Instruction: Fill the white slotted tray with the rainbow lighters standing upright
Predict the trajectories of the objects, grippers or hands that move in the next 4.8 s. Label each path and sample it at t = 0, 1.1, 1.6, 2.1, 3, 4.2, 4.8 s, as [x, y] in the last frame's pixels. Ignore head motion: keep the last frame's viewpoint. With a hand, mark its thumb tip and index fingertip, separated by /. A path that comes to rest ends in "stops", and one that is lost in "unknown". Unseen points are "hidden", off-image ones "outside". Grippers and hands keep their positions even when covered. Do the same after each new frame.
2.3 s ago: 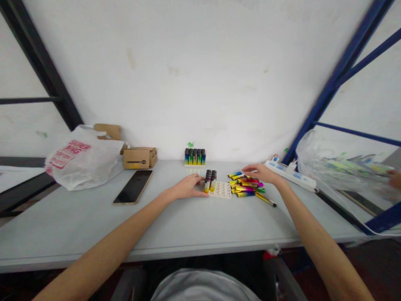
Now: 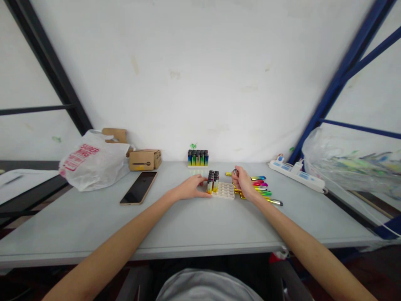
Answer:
silver and gold lighter: [235, 173] [218, 184] [214, 187] [209, 190] stops
blue rainbow lighter: [229, 174] [229, 174] [229, 174] [229, 173] [238, 168] [235, 177] [223, 182]
left hand: [212, 197]/[208, 186] [212, 197]/[209, 186] [213, 197]/[209, 186] [212, 198]/[207, 186] [212, 198]/[208, 186] [210, 206]/[207, 190] [211, 205]/[209, 190]
right hand: [233, 164]/[238, 176] [220, 181]/[221, 184] [217, 188]/[217, 188] [228, 175]/[232, 183] [238, 170]/[238, 166] [229, 173]/[235, 181] [222, 176]/[227, 185]

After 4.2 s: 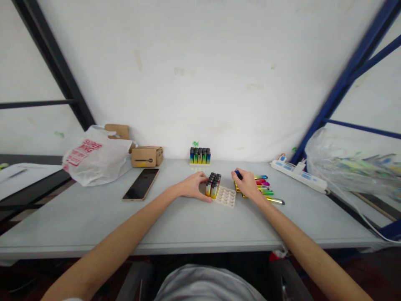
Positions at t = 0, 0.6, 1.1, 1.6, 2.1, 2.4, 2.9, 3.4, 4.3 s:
blue rainbow lighter: [238, 176] [225, 181] [222, 183] [222, 177] stops
blue rainbow lighter: [261, 177] [261, 177] [261, 177] [258, 177] [253, 168] [244, 172] [242, 169] [242, 174] [236, 174]
right hand: [231, 171]/[238, 180] [225, 175]/[229, 183] [221, 183]/[227, 187] [258, 173]/[254, 173] [251, 167]/[250, 168] [242, 166]/[242, 171] [239, 166]/[238, 174] [240, 165]/[243, 178] [236, 166]/[230, 175]

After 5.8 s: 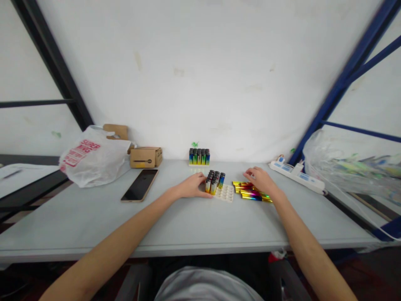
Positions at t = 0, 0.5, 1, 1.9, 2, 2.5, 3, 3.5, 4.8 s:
red rainbow lighter: [246, 184] [249, 182] [247, 170] [241, 171] [242, 172] [238, 178] [235, 176] [225, 182] [221, 183]
right hand: [244, 173]/[245, 176] [247, 185]/[246, 183] [244, 171]/[243, 171] [236, 169]/[241, 179] [235, 170]/[243, 180] [230, 176]/[238, 183] [229, 175]/[234, 184] [224, 181]/[228, 188] [251, 179]/[249, 178]

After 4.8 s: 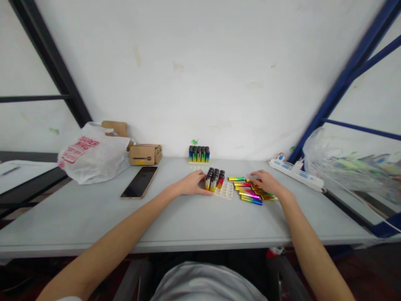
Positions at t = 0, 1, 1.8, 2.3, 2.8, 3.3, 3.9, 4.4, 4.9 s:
red rainbow lighter: [250, 181] [240, 174] [238, 178] [231, 180] [223, 184] [219, 184] stops
right hand: [250, 177]/[249, 176] [235, 172]/[240, 180] [230, 175]/[238, 183] [228, 174]/[229, 183] [223, 182]/[230, 190] [226, 181]/[230, 187] [242, 178]/[238, 175] [243, 174]/[242, 171] [241, 167]/[239, 167]

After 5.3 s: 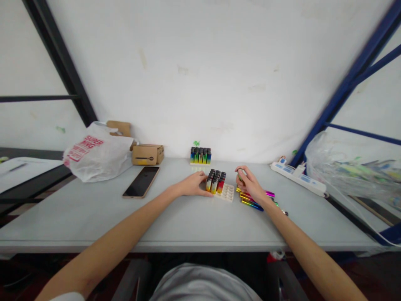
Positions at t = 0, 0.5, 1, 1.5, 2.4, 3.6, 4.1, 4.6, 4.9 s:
green rainbow lighter: [240, 175] [240, 179] [235, 182] [223, 188] [220, 188] stops
red rainbow lighter: hidden hidden hidden hidden [246, 184] [246, 178] [240, 176] [231, 180] [229, 180]
right hand: [238, 170]/[236, 173] [233, 178]/[241, 185] [229, 177]/[234, 185] [220, 189]/[229, 195] [243, 184]/[243, 184] [239, 174]/[245, 185] [235, 174]/[236, 181] [232, 176]/[232, 184] [227, 182]/[229, 186]

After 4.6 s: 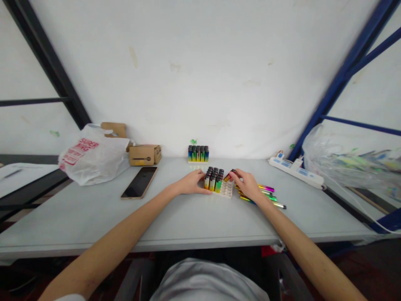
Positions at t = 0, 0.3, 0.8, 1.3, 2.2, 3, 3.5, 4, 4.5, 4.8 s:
red rainbow lighter: [244, 187] [244, 187] [244, 187] [243, 187] [243, 171] [244, 176] [236, 179] [230, 182] [227, 180] [225, 180]
right hand: [230, 173]/[231, 181] [226, 179]/[228, 183] [246, 175]/[246, 182] [240, 187]/[244, 188] [238, 170]/[241, 177] [238, 175]/[244, 183] [234, 175]/[239, 182] [230, 180]/[232, 185] [227, 181]/[230, 184] [227, 182]/[232, 186]

